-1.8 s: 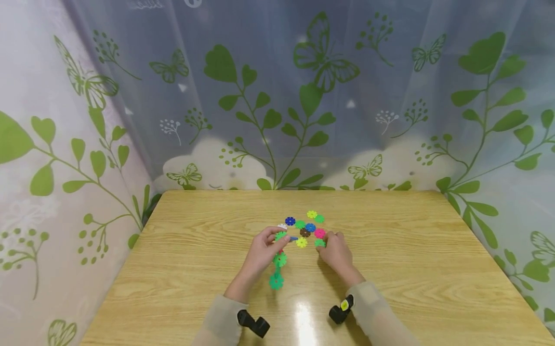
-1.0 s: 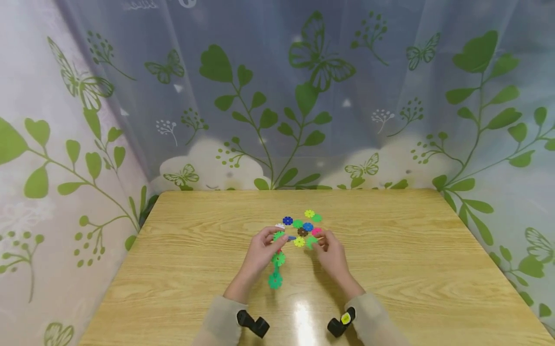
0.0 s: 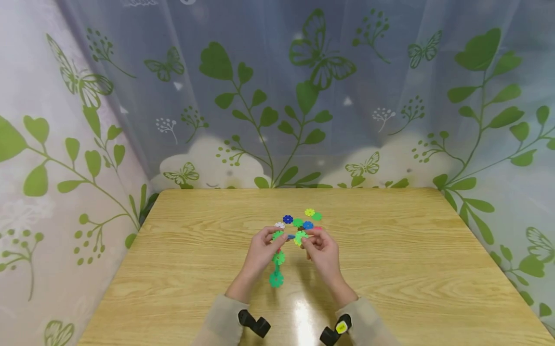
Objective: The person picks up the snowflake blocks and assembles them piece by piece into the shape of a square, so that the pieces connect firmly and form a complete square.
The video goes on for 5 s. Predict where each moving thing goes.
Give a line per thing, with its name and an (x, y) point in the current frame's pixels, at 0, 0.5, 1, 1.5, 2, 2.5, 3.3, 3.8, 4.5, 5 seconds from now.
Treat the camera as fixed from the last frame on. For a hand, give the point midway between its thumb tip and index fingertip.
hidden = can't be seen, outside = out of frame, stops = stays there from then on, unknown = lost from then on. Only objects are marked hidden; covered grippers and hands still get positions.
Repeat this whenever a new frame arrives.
light green snowflake block: (301, 236) (298, 240) (296, 240) (297, 240) (294, 243) (293, 242) (288, 240) stops
right hand: (302, 233) (300, 236) (297, 237) (298, 235) (297, 237) (302, 236) (316, 232) (316, 226) (317, 231) (313, 234)

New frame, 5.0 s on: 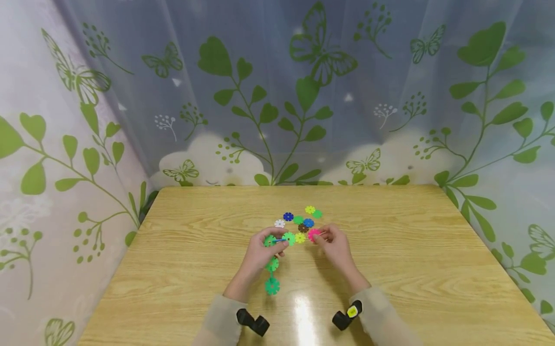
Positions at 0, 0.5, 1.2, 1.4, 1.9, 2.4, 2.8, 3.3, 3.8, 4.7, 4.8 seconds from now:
pink snowflake block: (314, 235) (305, 239) (303, 241) (300, 243) (299, 244) (302, 241) (302, 242) (301, 244) (299, 243) stops
right hand: (313, 231) (304, 235) (302, 236) (300, 237) (298, 240) (300, 239) stops

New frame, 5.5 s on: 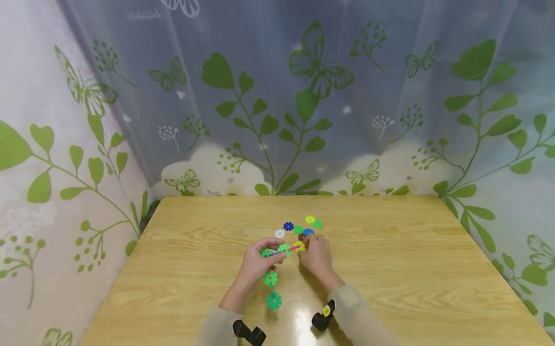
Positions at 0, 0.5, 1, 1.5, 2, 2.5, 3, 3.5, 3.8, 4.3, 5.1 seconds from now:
chain of linked snowflake blocks: (271, 279) (269, 277) (268, 275) (267, 276) (269, 279) (273, 281) (282, 285) (285, 292) (288, 301) (297, 304) (298, 302)
light green snowflake block: (284, 250) (281, 248) (280, 246) (280, 247) (282, 250) (282, 250) (287, 253) (288, 262) (286, 270) stops
yellow snowflake block: (300, 246) (297, 240) (303, 237) (302, 242) (300, 244) (298, 242) (301, 242) (298, 246) (294, 251) (291, 253) (287, 251)
right hand: (301, 245) (301, 239) (305, 234) (303, 237) (300, 238) (298, 237) (303, 235) (299, 238) (296, 241) (294, 241) (309, 232)

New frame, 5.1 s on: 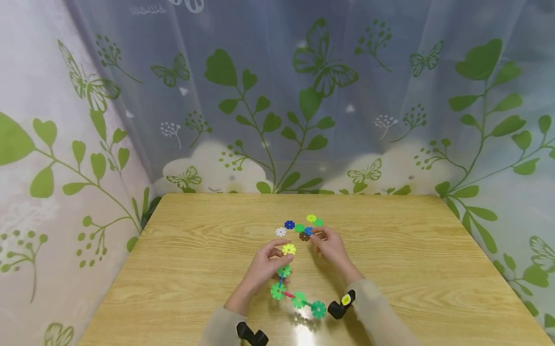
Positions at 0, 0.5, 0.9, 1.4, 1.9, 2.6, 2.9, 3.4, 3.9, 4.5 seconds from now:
chain of linked snowflake blocks: (299, 300) (297, 299) (296, 298) (298, 294) (300, 291) (304, 289) (307, 290) (306, 290) (296, 290) (287, 294)
yellow snowflake block: (289, 249) (287, 248) (287, 248) (286, 245) (285, 244) (286, 243) (287, 244) (287, 243) (283, 242) (276, 245)
light blue snowflake block: (309, 231) (310, 229) (310, 230) (310, 237) (302, 245) (298, 243) (297, 243) (296, 244) (292, 243) (289, 248)
right hand: (310, 230) (308, 224) (308, 228) (309, 232) (302, 242) (299, 242) (298, 243) (297, 244) (292, 242) (289, 246)

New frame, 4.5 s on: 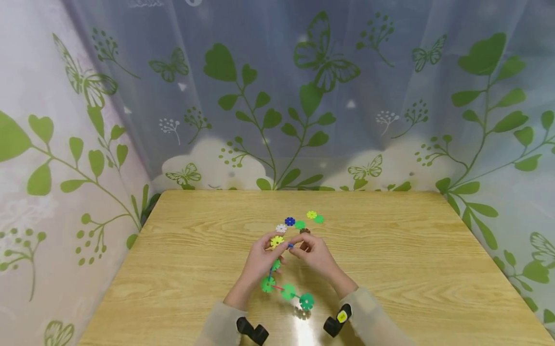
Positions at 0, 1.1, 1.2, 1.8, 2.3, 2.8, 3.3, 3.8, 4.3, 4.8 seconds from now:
brown snowflake block: (305, 231) (305, 231) (305, 232) (308, 234) (302, 238) (294, 240) (292, 241) (290, 243) (291, 243) (289, 248)
right hand: (290, 243) (304, 229) (305, 230) (308, 231) (302, 234) (295, 236) (293, 237) (290, 241) stops

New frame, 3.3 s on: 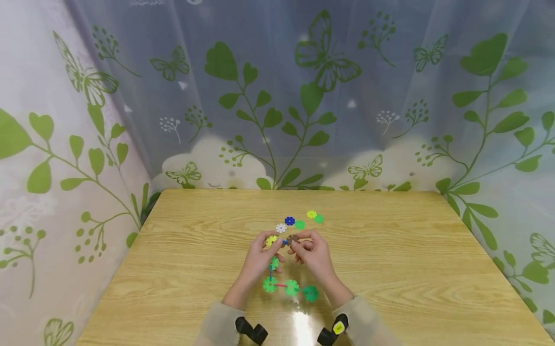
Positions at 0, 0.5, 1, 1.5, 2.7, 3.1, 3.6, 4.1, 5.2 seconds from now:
yellow snowflake block: (311, 214) (311, 214) (311, 214) (311, 214) (311, 214) (312, 212) (311, 213) (312, 211) (300, 240)
right hand: (293, 236) (290, 240) (290, 240) (293, 241) (313, 207) (309, 208) (309, 210) (310, 208) (300, 237)

